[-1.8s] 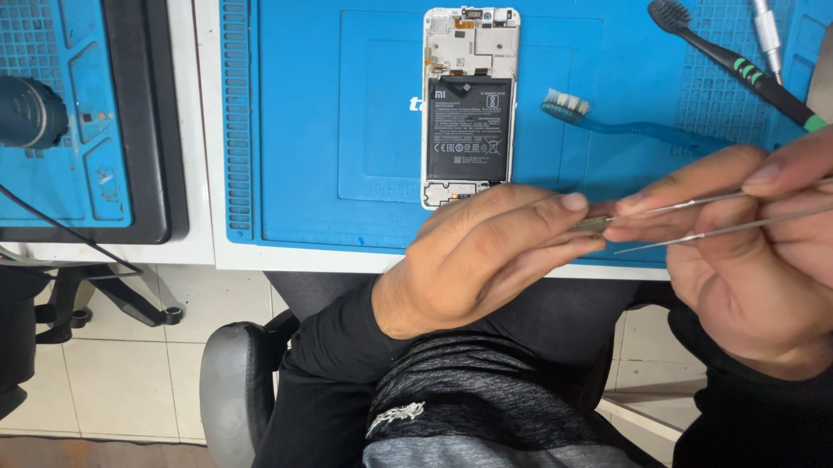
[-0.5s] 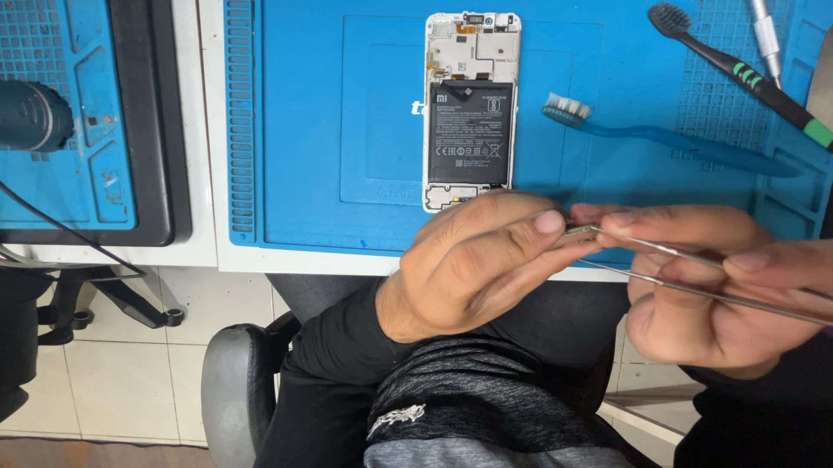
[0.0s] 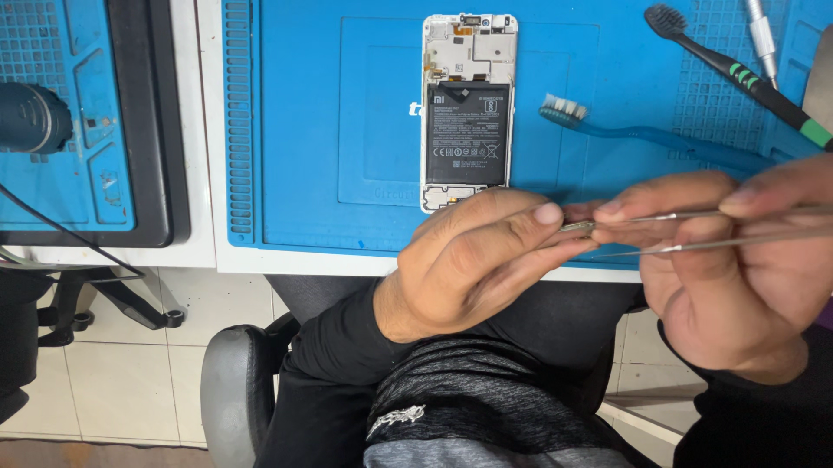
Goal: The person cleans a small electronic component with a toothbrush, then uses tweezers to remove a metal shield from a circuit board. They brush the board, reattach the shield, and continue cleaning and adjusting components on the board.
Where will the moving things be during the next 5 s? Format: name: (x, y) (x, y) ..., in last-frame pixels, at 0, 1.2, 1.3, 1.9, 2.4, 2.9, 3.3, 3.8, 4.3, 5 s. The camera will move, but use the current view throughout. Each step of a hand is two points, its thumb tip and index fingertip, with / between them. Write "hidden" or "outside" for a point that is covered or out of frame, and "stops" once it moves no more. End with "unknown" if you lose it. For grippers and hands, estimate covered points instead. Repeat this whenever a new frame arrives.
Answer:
green circuit board with metal shield: (568, 231) (565, 225) (566, 218) (564, 216) (563, 215) (561, 219) (563, 220) stops
metal tweezers: (752, 226) (776, 227) (778, 223) (828, 183) (742, 231) (730, 228) (729, 232) (733, 250) (733, 215) (725, 210)
left hand: (587, 249)/(545, 210) (610, 237)/(555, 186) (597, 225)/(555, 182) (562, 208)/(565, 178) (550, 230)/(562, 192) (537, 224)/(557, 198) (540, 233)/(556, 204) (541, 234)/(559, 208) stops
right hand: (707, 219)/(726, 176) (696, 218)/(741, 183) (701, 210)/(748, 179) (736, 184)/(765, 152) (676, 215)/(712, 187) (668, 219)/(697, 190) (663, 219)/(697, 193) (657, 218)/(695, 199) (667, 214)/(695, 185) (664, 205)/(691, 183)

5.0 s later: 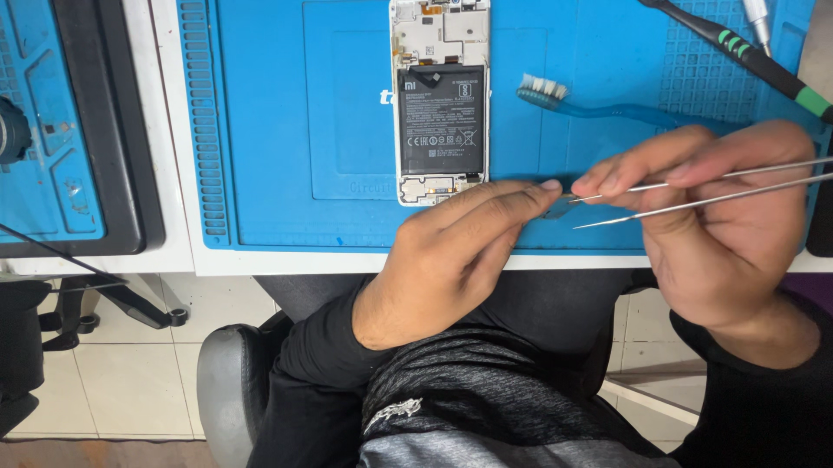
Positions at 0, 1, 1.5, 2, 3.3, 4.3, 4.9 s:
green circuit board with metal shield: (556, 208) (543, 200) (527, 241) (529, 246) (534, 245) stops
metal tweezers: (722, 187) (727, 198) (725, 277) (715, 302) (703, 314) (710, 287) (714, 278)
left hand: (524, 220)/(550, 190) (532, 225)/(556, 158) (568, 243)/(545, 208) (564, 245)/(539, 216) (560, 240)/(538, 216) stops
right hand: (657, 184)/(685, 159) (660, 187)/(687, 159) (657, 256)/(699, 238) (631, 309)/(681, 275) (594, 280)/(649, 265) (617, 265)/(645, 225) (633, 252)/(677, 215)

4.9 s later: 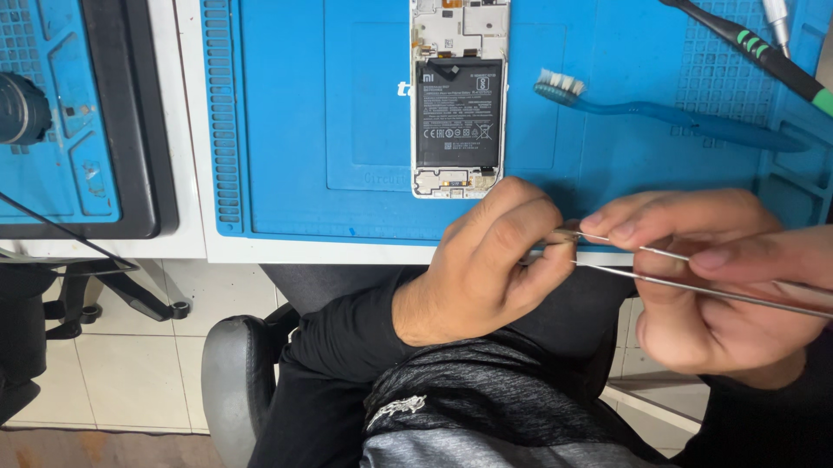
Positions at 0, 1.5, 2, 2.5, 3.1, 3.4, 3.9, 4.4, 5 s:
green circuit board with metal shield: (552, 241) (643, 56) (616, 62) (600, 70) (578, 83) (590, 82) (580, 90) (585, 98) (586, 94)
metal tweezers: (729, 279) outside (782, 190) (773, 188) (722, 254) (762, 197) (716, 254) (711, 270) (674, 283)
left hand: (568, 236)/(557, 213) (606, 111)/outside (590, 111)/outside (579, 114)/outside (564, 112)/(582, 10) (580, 122)/(598, 5) (565, 120)/(586, 12) (571, 122)/(591, 29) (570, 123)/(589, 23)
right hand: (645, 252)/(693, 215) (752, 163)/outside (685, 180)/(768, 130) (669, 165)/(750, 124) (619, 203)/(682, 176) (668, 171)/(705, 141) (619, 213)/(677, 180) (613, 229)/(675, 209) (602, 210)/(641, 221)

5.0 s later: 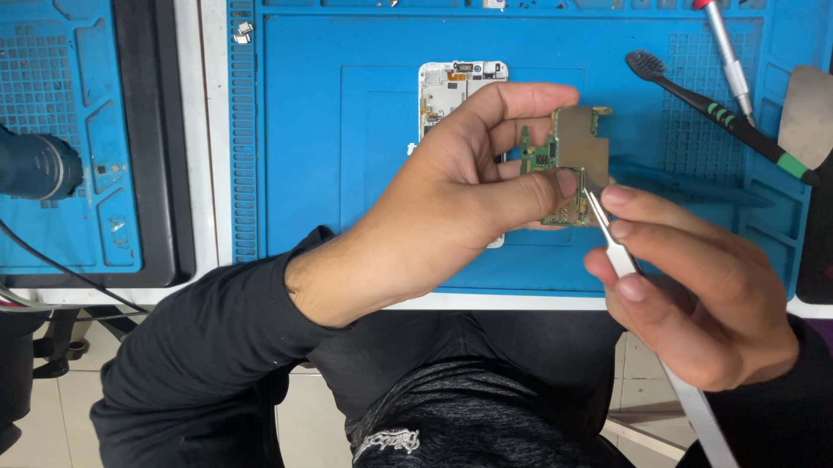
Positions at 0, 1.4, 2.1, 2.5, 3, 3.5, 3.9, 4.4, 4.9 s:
green circuit board with metal shield: (569, 164) (572, 170) (573, 165) (579, 171) (587, 192) (581, 183) (579, 183) (584, 185) (576, 177)
metal tweezers: (653, 330) (713, 309) (678, 308) (714, 309) (689, 338) (739, 267) (736, 289) (733, 286) (685, 341)
left hand: (556, 189)/(568, 105) (555, 186)/(579, 104) (556, 182)/(569, 111) (561, 186)/(582, 110) (560, 200)/(604, 135) (552, 204)/(615, 118) (549, 200)/(614, 123) (562, 207)/(618, 128) (568, 243)/(628, 128)
right hand: (587, 261)/(621, 275) (633, 267)/(648, 245) (612, 249)/(654, 257) (638, 264)/(673, 264) (623, 281)/(629, 243) (682, 254)/(729, 214) (651, 256)/(671, 220) (655, 257)/(683, 232) (606, 268)/(651, 282)

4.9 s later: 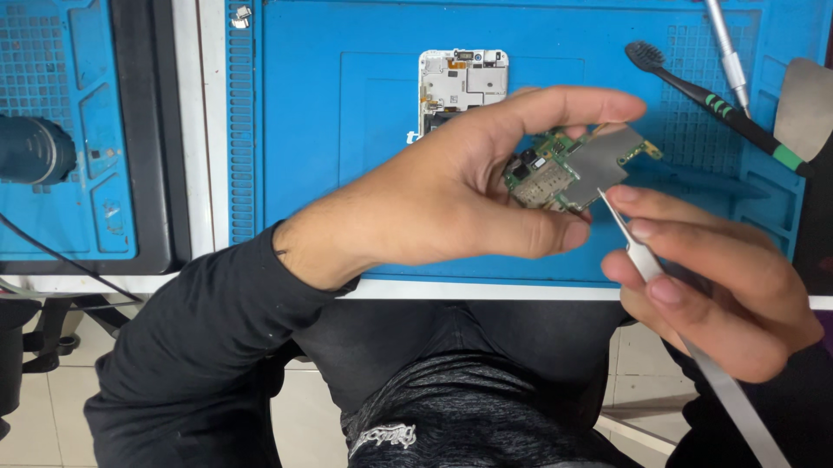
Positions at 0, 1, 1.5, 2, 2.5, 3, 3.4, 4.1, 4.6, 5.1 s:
green circuit board with metal shield: (578, 166) (601, 126) (593, 135) (585, 135) (587, 143) (616, 135) (605, 150) (597, 144) (573, 144) (568, 187)
metal tweezers: (685, 330) (739, 265) (726, 243) (674, 318) (667, 327) (693, 330) (738, 297) (701, 347) (763, 330) (656, 364)
left hand: (569, 232)/(630, 116) (561, 181)/(608, 47) (561, 193)/(609, 74) (546, 198)/(596, 86) (541, 205)/(605, 89) (569, 194)/(620, 68) (554, 203)/(606, 95) (549, 194)/(590, 98) (540, 194)/(562, 105) (536, 233)/(553, 138)
right hand: (607, 259)/(652, 271) (660, 240)/(745, 223) (657, 232)/(729, 202) (601, 253)/(625, 216) (594, 266)/(638, 274) (603, 269)/(664, 286) (634, 255)/(670, 208) (628, 278)/(681, 256) (618, 264)/(696, 253) (602, 291)/(640, 314)

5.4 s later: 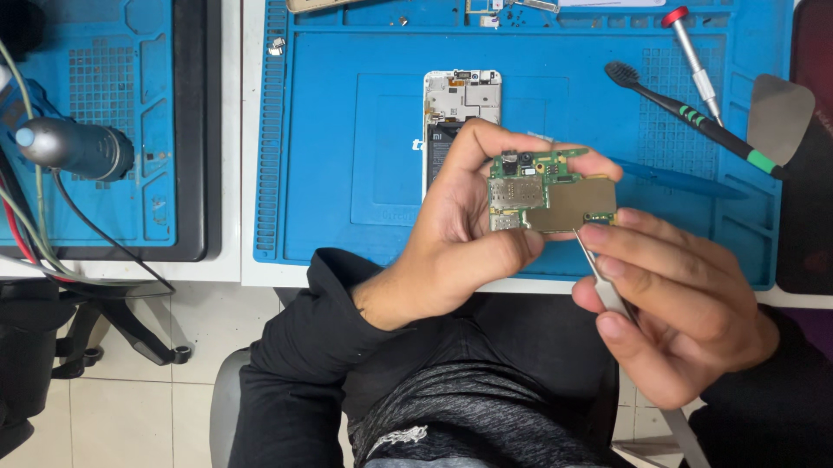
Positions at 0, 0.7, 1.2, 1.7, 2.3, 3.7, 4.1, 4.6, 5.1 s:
green circuit board with metal shield: (551, 195) (548, 192) (574, 201) (564, 189) (568, 190) (564, 194) (571, 203) (541, 190) (536, 194)
metal tweezers: (638, 346) (754, 249) (769, 182) (749, 176) (749, 163) (742, 202) (742, 165) (711, 209) (706, 149)
left hand: (524, 234)/(533, 167) (536, 232)/(539, 151) (546, 238)/(577, 157) (536, 221)/(575, 146) (536, 217)/(567, 159) (531, 214)/(558, 171) (529, 216)/(567, 184) (512, 211)/(535, 168) (503, 213)/(529, 173)
right hand: (585, 286)/(610, 313) (698, 255)/(726, 219) (700, 187)/(690, 173) (663, 181)/(708, 146) (664, 178)/(699, 146) (669, 188)/(673, 168) (664, 176)/(693, 147) (630, 185)/(672, 163) (628, 175)/(647, 154)

